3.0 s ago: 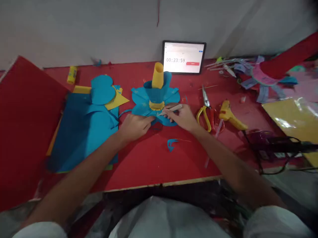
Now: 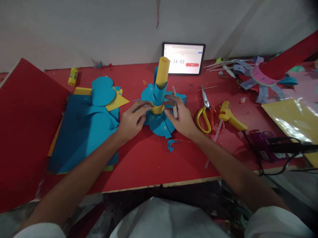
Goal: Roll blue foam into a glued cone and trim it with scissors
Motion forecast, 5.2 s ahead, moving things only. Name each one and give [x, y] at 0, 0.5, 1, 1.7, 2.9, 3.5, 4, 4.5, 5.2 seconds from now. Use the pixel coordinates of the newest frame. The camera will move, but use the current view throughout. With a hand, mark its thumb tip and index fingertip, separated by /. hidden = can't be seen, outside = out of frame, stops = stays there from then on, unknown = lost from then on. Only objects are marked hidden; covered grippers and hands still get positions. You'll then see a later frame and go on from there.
blue and yellow foam flower: [158, 102] [158, 103] [157, 103] [155, 103] [152, 99] [148, 96] [108, 67] [93, 76] [90, 73]
white pen-shaped craft tool: [175, 105] [175, 105] [176, 106] [175, 106] [169, 109] [168, 110] [173, 107] [169, 109] [166, 113]
left hand: [143, 113]/[154, 108] [145, 114]/[158, 107] [146, 113]/[154, 105] [141, 111]/[151, 108] [148, 115]/[156, 106] [149, 114]/[154, 100] [124, 95]/[114, 75] [114, 94]/[105, 81] [95, 95]/[93, 89]
right hand: [165, 110]/[164, 99] [165, 110]/[164, 99] [166, 110]/[165, 100] [166, 110]/[163, 102] [162, 117]/[157, 106] [162, 118]/[156, 107] [167, 115]/[159, 106] [164, 116]/[154, 108] [163, 118]/[155, 115]

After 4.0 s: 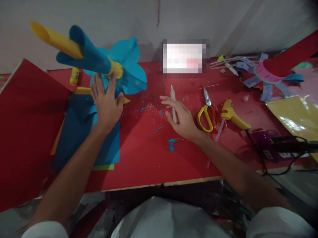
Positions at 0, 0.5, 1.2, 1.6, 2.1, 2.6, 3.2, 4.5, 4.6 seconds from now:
blue and yellow foam flower: [109, 67] [94, 75] [90, 73] stops
white pen-shaped craft tool: [174, 106] [170, 108] [167, 112] [166, 112] [167, 109] [166, 110] stops
yellow foam scrap: [125, 100] [125, 100] [125, 100] [120, 98] [116, 96] hidden hidden hidden hidden
left hand: [125, 94]/[115, 74] [115, 94]/[106, 81] [97, 95]/[95, 88] [123, 98]/[118, 92] [114, 99]/[115, 91] [119, 100]/[118, 97] [117, 97]/[115, 92] stops
right hand: [168, 113]/[160, 105] [165, 115]/[155, 107] [164, 117]/[156, 113] stops

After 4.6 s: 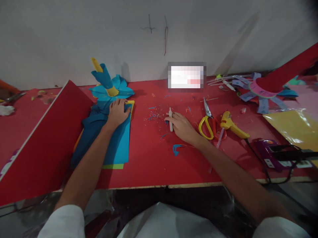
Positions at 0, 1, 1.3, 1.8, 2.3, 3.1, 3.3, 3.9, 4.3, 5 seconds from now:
white pen-shaped craft tool: [171, 120] [171, 120] [170, 120] [171, 120] [175, 117] [174, 113] stops
blue foam sheet: [111, 142] [111, 142] [111, 142] [111, 142] [113, 140] [126, 147] [135, 128] [162, 127] [164, 126] [166, 130]
left hand: [129, 108]/[128, 102] [131, 108]/[127, 103] [131, 108]/[126, 104] [126, 107]/[126, 100] [121, 106]/[125, 101] [150, 116]/[150, 118] [156, 122]/[160, 121] [143, 109]/[140, 98] [158, 121]/[158, 114] [127, 102]/[127, 104]
right hand: [174, 123]/[164, 121] [173, 124]/[164, 121] [173, 124]/[164, 121] [173, 124]/[164, 121] [178, 121]/[168, 116] [166, 131]/[155, 130] [164, 133]/[152, 129] [180, 111]/[177, 110] [182, 110]/[177, 106] [183, 111]/[175, 107]

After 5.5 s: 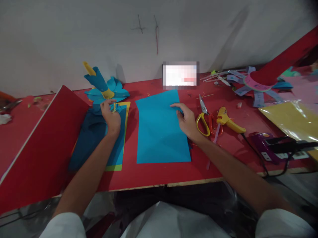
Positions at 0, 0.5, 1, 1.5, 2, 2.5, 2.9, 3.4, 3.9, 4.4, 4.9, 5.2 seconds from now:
blue foam sheet: [161, 130] [161, 130] [162, 134] [161, 139] [163, 140] [164, 143] [164, 146] [164, 152] [165, 154] stops
left hand: [117, 109]/[116, 102] [135, 109]/[133, 100] [135, 109]/[135, 103] [137, 109]/[136, 109] [136, 110]/[136, 109] [136, 114]/[139, 110] [136, 115]/[137, 115] [139, 116]/[141, 115] [142, 115]/[144, 114] [143, 116]/[144, 114] [145, 118]/[143, 118] [147, 118]/[144, 120]
right hand: [177, 111]/[170, 107] [177, 111]/[171, 106] [175, 112]/[170, 107] [173, 117]/[164, 111] [172, 114]/[167, 107] [172, 119]/[161, 114] [171, 119]/[160, 112] [170, 123]/[156, 111] [169, 121]/[159, 115] [165, 122]/[158, 120] [162, 127]/[153, 123] [161, 128]/[153, 126]

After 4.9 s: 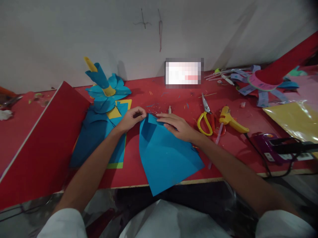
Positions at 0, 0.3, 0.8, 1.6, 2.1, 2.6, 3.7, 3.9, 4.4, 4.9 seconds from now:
blue foam sheet: [166, 154] [167, 154] [169, 156] [168, 157] [168, 157] [167, 157] [166, 160] stops
left hand: [147, 115]/[145, 116] [149, 116]/[146, 118] [155, 115]/[150, 117] [155, 116]/[151, 115] [154, 115]/[150, 112] [152, 112]/[148, 115] [156, 116]/[153, 115] [156, 117]/[152, 114] stops

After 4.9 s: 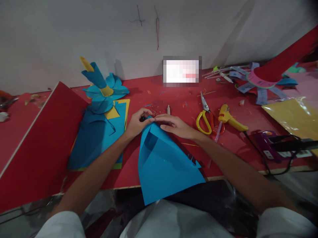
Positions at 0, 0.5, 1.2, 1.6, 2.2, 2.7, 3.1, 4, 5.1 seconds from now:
blue foam sheet: [164, 163] [164, 163] [164, 163] [163, 163] [165, 167] [165, 168] [166, 169] [168, 168] [177, 156]
left hand: [155, 118]/[151, 115] [155, 120]/[152, 116] [155, 119]/[152, 114] [155, 119]/[153, 113] [161, 122]/[157, 115] [162, 121]/[159, 114] [161, 121]/[159, 114] [159, 119]/[158, 114] [153, 116]/[154, 112]
right hand: [160, 126]/[153, 121] [161, 125]/[153, 122] [162, 125]/[153, 121] [162, 124]/[154, 121] [159, 121]/[157, 118] [157, 122]/[161, 118] [160, 122]/[162, 118] [162, 120]/[165, 117] [163, 113]/[164, 114]

